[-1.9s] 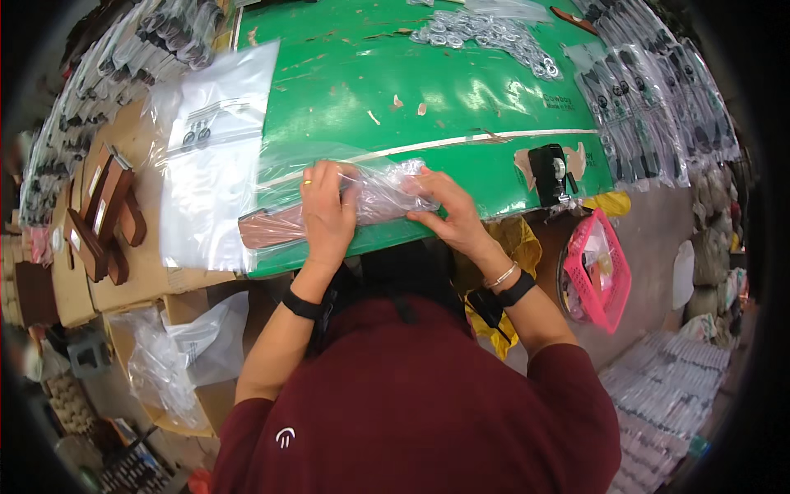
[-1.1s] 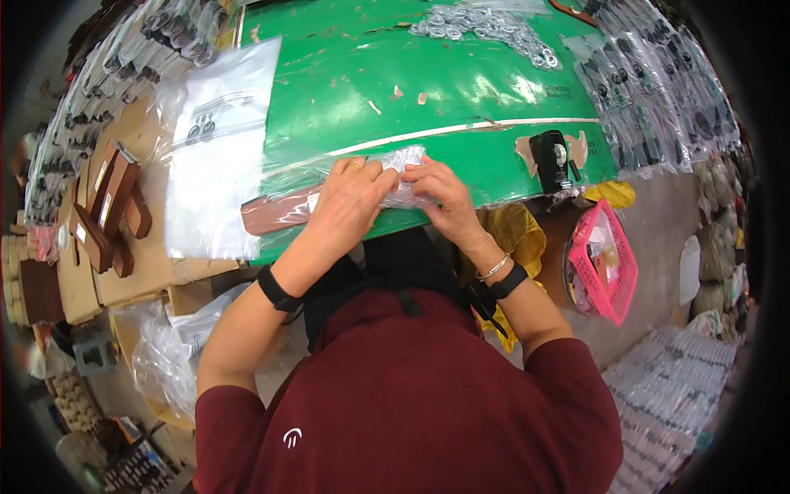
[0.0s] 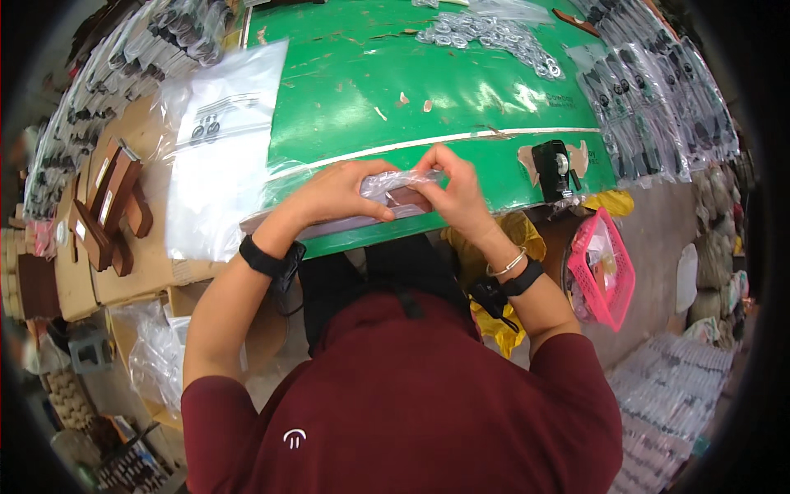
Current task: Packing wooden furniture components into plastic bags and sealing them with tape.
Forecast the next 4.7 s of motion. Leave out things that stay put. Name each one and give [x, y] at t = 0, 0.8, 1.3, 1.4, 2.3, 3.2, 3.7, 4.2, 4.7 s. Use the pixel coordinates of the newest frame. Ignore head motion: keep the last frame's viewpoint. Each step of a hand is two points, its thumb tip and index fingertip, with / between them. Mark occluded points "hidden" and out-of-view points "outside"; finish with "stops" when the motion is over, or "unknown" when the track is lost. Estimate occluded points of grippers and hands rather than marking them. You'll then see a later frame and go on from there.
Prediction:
wooden component in clear plastic bag: [346, 210] [341, 201] [341, 201] [337, 198] [337, 203] [419, 181] [417, 181] [420, 187] [417, 204]
left hand: [392, 222]/[395, 180] [389, 177]/[391, 166] [380, 179]/[392, 169] [374, 176]/[387, 169] [385, 213]/[397, 184] [447, 196]/[467, 170] [446, 194]/[466, 168] [453, 197]/[476, 176] [462, 214]/[486, 204]
right hand: [412, 180]/[419, 170] [415, 170]/[421, 162] [417, 177]/[422, 161] [417, 194]/[424, 166] [412, 210]/[415, 188] [543, 178]/[563, 170] [562, 217]/[565, 210] [534, 217]/[537, 221] [498, 190]/[503, 196]

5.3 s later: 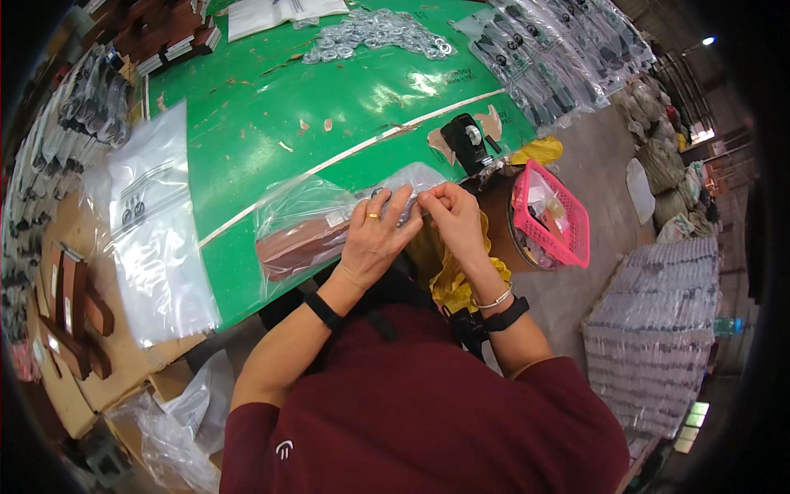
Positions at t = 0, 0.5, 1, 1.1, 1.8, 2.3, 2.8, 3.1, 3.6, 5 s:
wooden component in clear plastic bag: [349, 222] [349, 220] [345, 204] [343, 200] [351, 173] [280, 188] [287, 201] [283, 206] [294, 201] [295, 212]
left hand: [401, 223]/[415, 209] [398, 216]/[411, 198] [385, 201]/[391, 166] [383, 198]/[386, 163] [361, 200]/[399, 161] [276, 248]/[234, 188] [268, 269]/[234, 192] [284, 194]/[253, 159] [284, 154]/[290, 161] [295, 187]/[293, 191]
right hand: [422, 196]/[424, 202] [423, 200]/[423, 199] [407, 197]/[419, 193] [403, 189]/[418, 187] [413, 197]/[426, 161] [346, 163]/[345, 133] [343, 125]/[337, 135] [342, 133]/[339, 141] [364, 125]/[358, 116] [363, 156]/[365, 154]

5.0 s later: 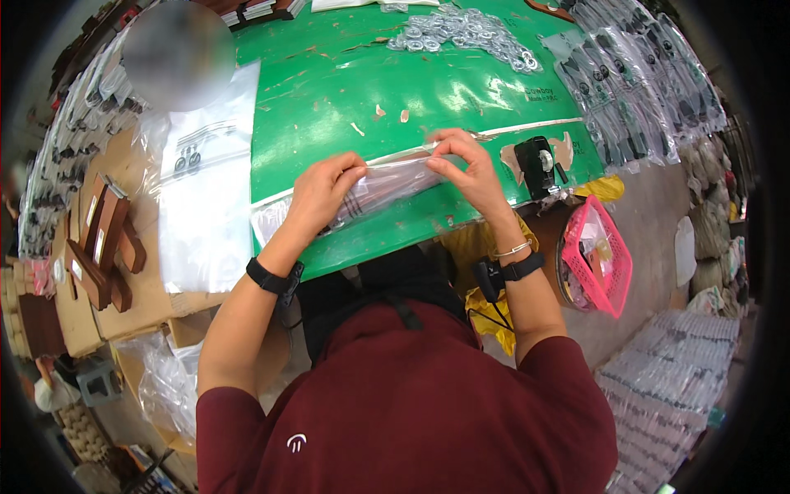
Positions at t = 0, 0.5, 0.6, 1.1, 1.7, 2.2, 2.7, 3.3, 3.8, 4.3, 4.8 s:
wooden component in clear plastic bag: [355, 195] [353, 194] [352, 195] [353, 196] [345, 186] [343, 188] [337, 192] [341, 195] [341, 203] [352, 210] [351, 212]
left hand: [361, 171]/[357, 174] [338, 186]/[335, 175] [338, 183]/[331, 177] [336, 175]/[330, 182] [412, 181]/[391, 146] [423, 195]/[416, 150] [419, 199]/[417, 167] [420, 179]/[413, 164] [414, 189]/[424, 173] [416, 194]/[424, 180] [416, 190]/[419, 180]
right hand: [435, 155]/[437, 153] [428, 144]/[433, 148] [427, 145]/[432, 148] [429, 148]/[432, 156] [427, 142]/[432, 147] [437, 149]/[437, 151] [429, 177]/[434, 174] [429, 171]/[430, 167] [433, 168]/[430, 165] [497, 177]/[496, 171] [532, 178]/[557, 166]

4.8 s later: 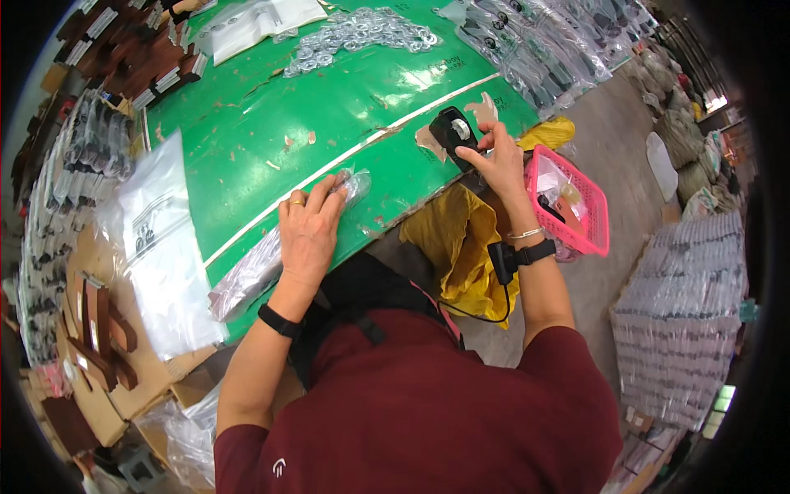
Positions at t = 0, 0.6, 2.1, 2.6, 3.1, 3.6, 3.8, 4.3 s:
left hand: [340, 204]/[340, 194] [339, 203]/[338, 193] [349, 218]/[358, 200] [344, 210]/[348, 197] [339, 196]/[336, 182] [330, 195]/[308, 158] [274, 258]/[243, 207] [281, 248]/[268, 239]
right hand: [460, 150]/[482, 128] [493, 169]/[495, 161] [361, 179]/[368, 183] [367, 197]/[373, 188] [358, 201]/[372, 188] [354, 212]/[336, 177] [359, 209]/[339, 175] [364, 195]/[346, 165]

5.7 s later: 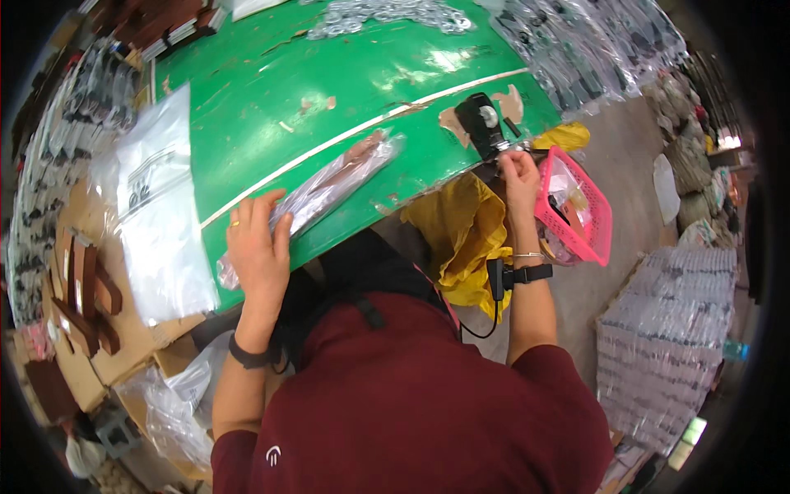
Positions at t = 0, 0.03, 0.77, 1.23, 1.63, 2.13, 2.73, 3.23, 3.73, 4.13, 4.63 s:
wooden component in clear plastic bag: [311, 201] [311, 201] [328, 213] [331, 212] [323, 206] [310, 185] [299, 163] [285, 179] [285, 179] [313, 184] [314, 188]
left hand: [284, 216]/[279, 196] [284, 216]/[279, 196] [317, 228]/[304, 202] [312, 232]/[323, 190] [302, 223]/[310, 180] [278, 197]/[284, 168] [277, 214]/[252, 166] unknown
right hand: [503, 157]/[503, 157] [503, 157]/[504, 157] [338, 201]/[340, 204] [342, 204]/[350, 209] [340, 221]/[351, 201] [313, 199]/[325, 185] [327, 212]/[327, 203] [338, 191]/[336, 183] [365, 155]/[368, 147] [375, 184]/[381, 178] [370, 183]/[378, 177]

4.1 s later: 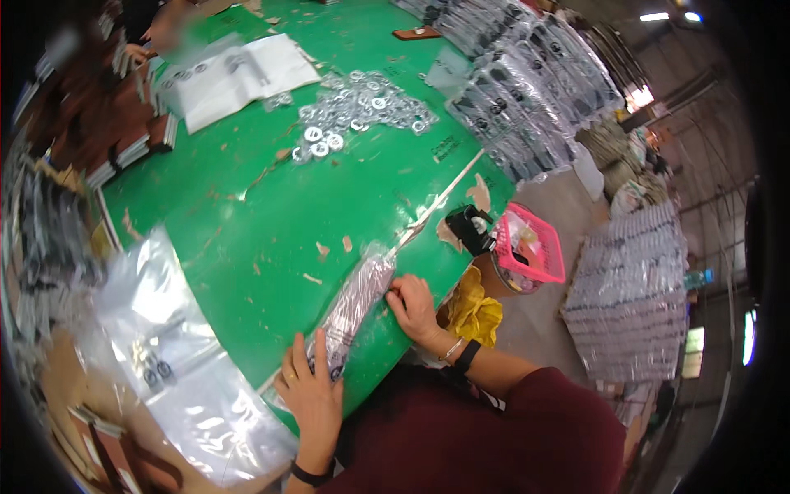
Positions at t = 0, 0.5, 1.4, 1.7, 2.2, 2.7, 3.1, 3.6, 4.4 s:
wooden component in clear plastic bag: [346, 319] [340, 317] [486, 328] [582, 307] [613, 310] [623, 314] [623, 268] [608, 150] [552, 63]
left hand: [341, 385]/[319, 336] [328, 380]/[310, 327] [483, 392]/[444, 337] [579, 364]/[545, 320] [608, 344]/[588, 309] [621, 324]/[626, 299] [616, 274]/[621, 251] [612, 160]/[588, 138] [546, 55]/[525, 51]
right hand: [388, 296]/[392, 289] [378, 293]/[385, 287] [489, 372]/[479, 346] [568, 323]/[564, 301] [632, 308]/[627, 291] [629, 308]/[615, 308] [626, 273]/[612, 274] [627, 179]/[617, 175] [577, 119]/[568, 119]

